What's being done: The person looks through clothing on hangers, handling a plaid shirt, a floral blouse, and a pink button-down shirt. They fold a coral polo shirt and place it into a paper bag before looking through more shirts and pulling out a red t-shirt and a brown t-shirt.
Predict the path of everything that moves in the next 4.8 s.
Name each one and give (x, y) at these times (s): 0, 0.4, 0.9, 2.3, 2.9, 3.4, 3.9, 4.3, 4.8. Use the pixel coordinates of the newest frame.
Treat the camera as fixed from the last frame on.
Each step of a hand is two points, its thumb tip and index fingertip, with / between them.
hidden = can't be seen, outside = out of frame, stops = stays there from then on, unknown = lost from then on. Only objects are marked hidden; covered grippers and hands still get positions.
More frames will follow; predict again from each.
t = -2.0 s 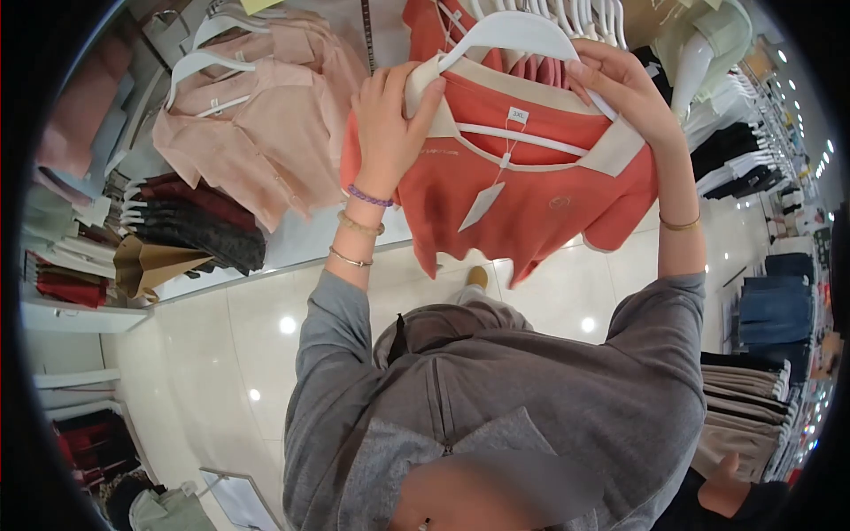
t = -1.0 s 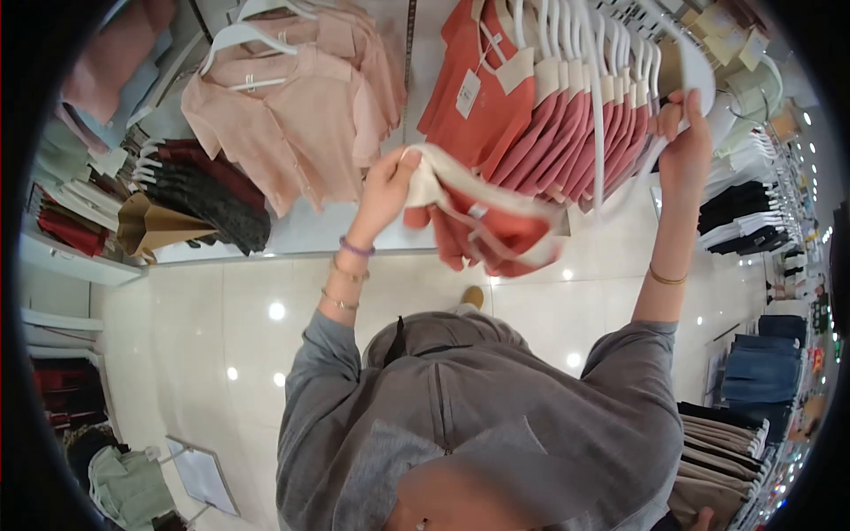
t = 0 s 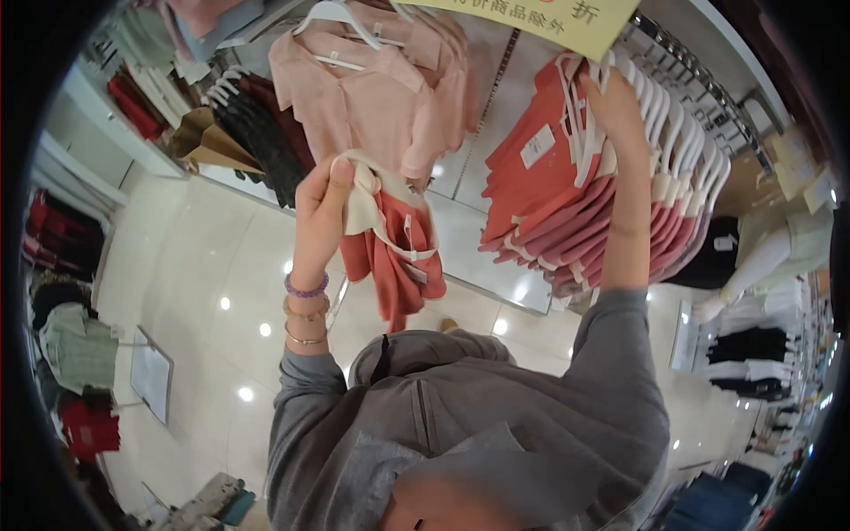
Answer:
coral polo shirt with cream collar: (388, 246) (363, 214) (321, 174) (351, 140) (360, 147) (367, 212) (338, 264) (245, 283) (172, 251)
white plastic hanger: (588, 106) (561, 108) stops
left hand: (343, 160)/(368, 173) (242, 102)/(273, 92) (172, 107)/(189, 114) (197, 71)/(219, 63) (216, 88)/(231, 83) (317, 153)/(338, 149) (294, 213)/(311, 208) (217, 269)/(215, 250) (181, 260)/(182, 241)
right hand: (581, 71)/(595, 70) (423, 227)/(395, 197) (406, 30)/(393, 40) (454, 3)/outside (453, 28)/(452, 29) (363, 143)/(358, 140) (367, 153)/(355, 133) (258, 219)/(250, 211) (139, 224)/(139, 219)

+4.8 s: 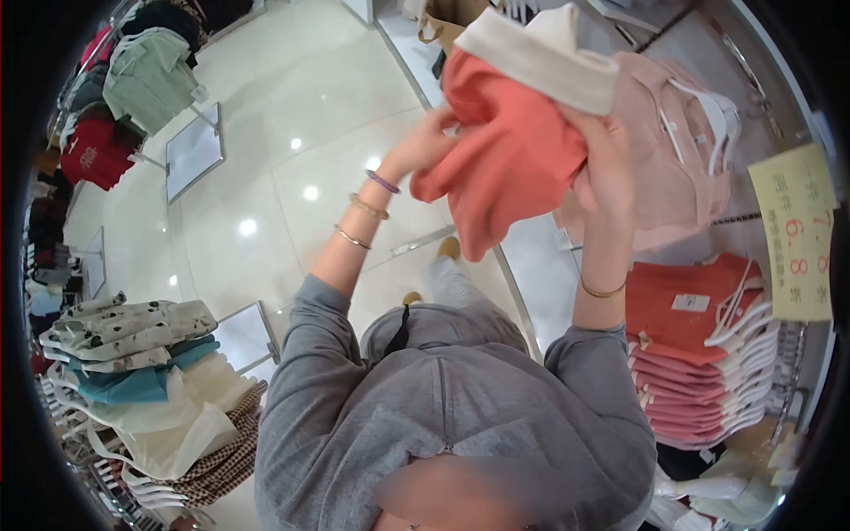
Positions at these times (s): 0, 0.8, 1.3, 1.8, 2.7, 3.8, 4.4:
coral polo shirt with cream collar: (511, 139) (456, 27) outside outside outside (447, 37) outside
brown paper bag: (452, 20) (452, 20) (452, 20) (452, 20) (452, 20) (471, 32) (468, 34)
left hand: (480, 143)/(483, 122) (424, 15)/(429, 14) outside outside outside (430, 16)/(429, 22) (431, 20)/(431, 24)
right hand: (565, 98)/(551, 84) (478, 10)/(456, 21) outside/(450, 0) outside outside (446, 41)/(448, 39) outside

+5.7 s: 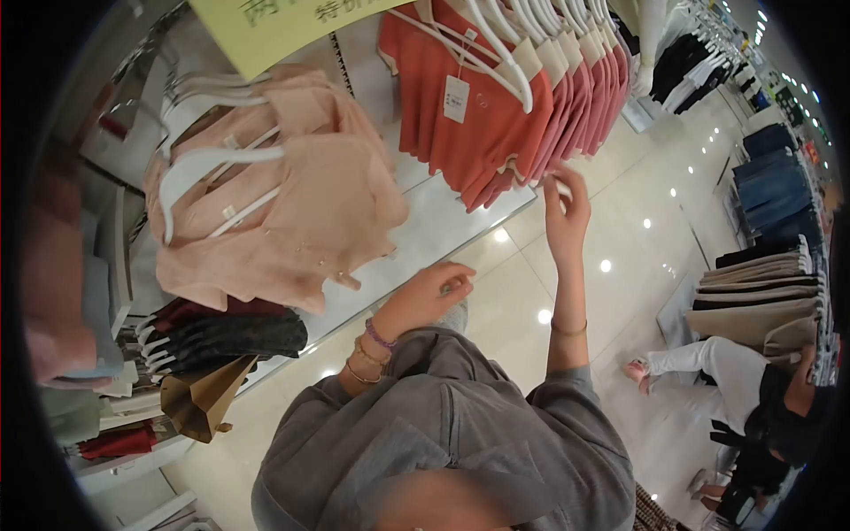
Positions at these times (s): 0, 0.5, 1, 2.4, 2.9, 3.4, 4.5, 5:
white plastic hanger: (491, 46) (465, 34) (473, 40) hidden hidden hidden hidden hidden
bunch of pink polo shirts: (578, 100) (561, 49) (580, 55) hidden hidden hidden hidden hidden
left hand: (470, 288)/(473, 271) (502, 77)/(472, 46) (500, 93)/(480, 58) outside outside outside outside unknown
right hand: (549, 180)/(551, 162) (548, 96)/(543, 65) (523, 103)/(516, 69) outside outside outside unknown

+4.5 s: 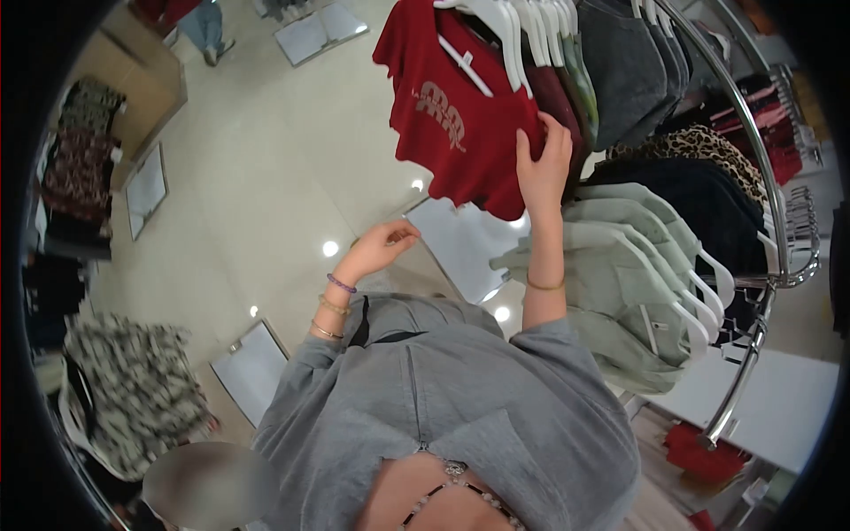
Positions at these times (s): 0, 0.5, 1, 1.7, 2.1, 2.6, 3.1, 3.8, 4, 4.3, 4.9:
red printed t-shirt: (452, 113) (473, 147) (468, 188) (469, 178) (428, 201) (375, 173) (369, 170) (383, 162) (403, 154) (435, 180) (419, 185)
red printed t-shirt: hidden hidden (405, 8) (407, 18) (381, 46) (363, 27) (368, 26) (364, 26) (361, 11) hidden hidden
maroon t-shirt: hidden hidden hidden hidden (408, 19) (400, 18) (388, 12) (406, 19) (433, 15) hidden hidden
brown printed t-shirt: hidden hidden hidden outside outside hidden hidden outside outside outside (444, 45)
left hand: (414, 236)/(418, 230) (417, 5)/outside (377, 32)/(373, 33) (408, 28)/(415, 18) (371, 58)/(384, 40) (414, 6)/outside outside outside (377, 1)/outside (371, 16)/outside (378, 20)/outside
right hand: (525, 133)/(540, 116) (529, 140)/(540, 136) (521, 140)/(538, 138) (506, 88)/(517, 83) (489, 34)/(521, 27) outside outside outside/(472, 1) outside/(473, 3) (449, 2)/(503, 16) (552, 48)/(563, 45)

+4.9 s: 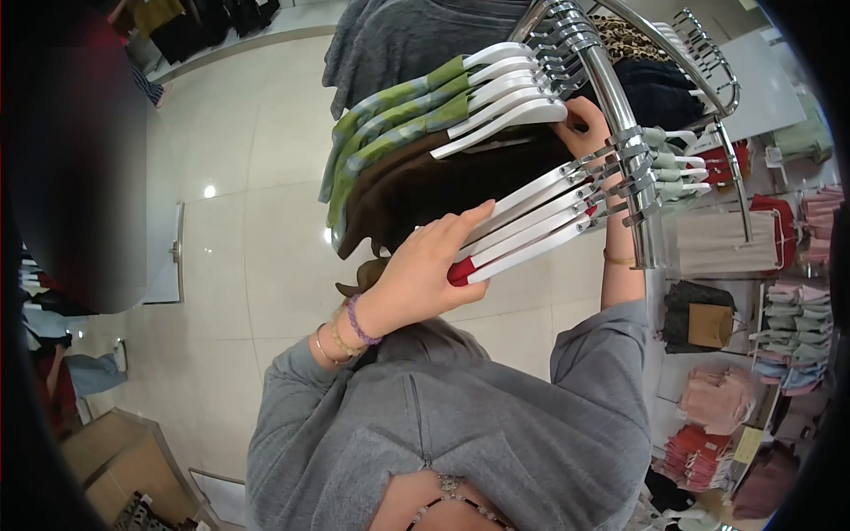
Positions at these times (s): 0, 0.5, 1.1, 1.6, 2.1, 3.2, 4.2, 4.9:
red printed t-shirt: (461, 273) (448, 367) (422, 426) (393, 360) (408, 364) (432, 345) (437, 378) (444, 379)
red printed t-shirt: hidden hidden hidden (391, 279) (414, 304) (433, 324) (422, 325) (421, 326)
maroon t-shirt: hidden hidden (547, 224) (429, 239) (429, 239) (413, 267) (412, 238) (412, 238)
maroon t-shirt: hidden hidden hidden (428, 256) (443, 264) (434, 297) (442, 270) (440, 254)
brown printed t-shirt: (438, 192) (459, 195) (459, 195) (433, 168) (442, 173) (416, 180) (421, 215) (398, 176)
left hand: (485, 282)/(493, 204) (502, 238)/(503, 217) (469, 226)/(477, 205) (456, 119)/(468, 120) (460, 118)/(469, 120) (468, 249)/(484, 231) (441, 192)/(469, 184) (458, 139)/(473, 140)
right hand: (553, 124)/(558, 113) (609, 235)/(619, 207) (558, 234)/(594, 249) (534, 218)/(585, 237) (536, 223)/(583, 232) (537, 245)/(595, 247) (538, 231)/(588, 237) (541, 231)/(575, 234)

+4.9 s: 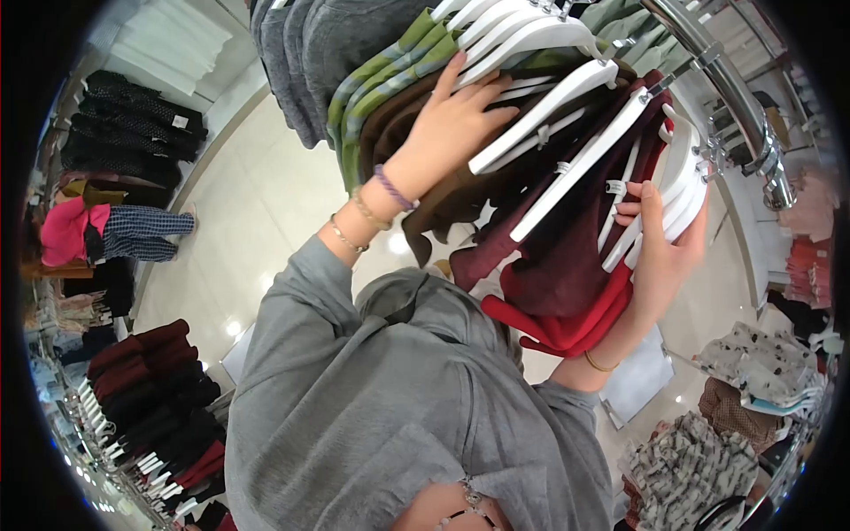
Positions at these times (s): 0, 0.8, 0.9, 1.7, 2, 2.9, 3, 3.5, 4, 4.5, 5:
red printed t-shirt: (591, 329) (580, 331) (569, 337) (578, 287) (564, 273) (520, 245) stops
red printed t-shirt: (571, 323) (564, 323) (550, 324) (561, 320) (557, 315) (510, 282) (510, 282) hidden hidden hidden hidden
maroon t-shirt: (564, 259) (558, 269) (558, 260) (560, 296) (560, 311) hidden hidden hidden hidden hidden hidden
brown printed t-shirt: (465, 199) (461, 203) (471, 191) (489, 275) (492, 312) (500, 237) (509, 195) (695, 86) (815, 274) (801, 355) (794, 370)
left hand: (495, 121)/(509, 112) (506, 142)/(501, 118) (497, 168)/(503, 142) (504, 216)/(509, 200) (522, 228)/(520, 212) (529, 173)/(525, 167) (533, 143)/(531, 142) (603, 207)/(619, 191) (767, 299)/(775, 282) (826, 316)/(823, 305) (823, 347)/(827, 332)
right hand: (652, 184)/(676, 164) (644, 187)/(690, 165) (653, 182)/(681, 166) (646, 197)/(698, 164) (653, 205)/(701, 167) (709, 109)/(704, 94) (662, 72)/(656, 46) (759, 87)/(754, 89) unknown

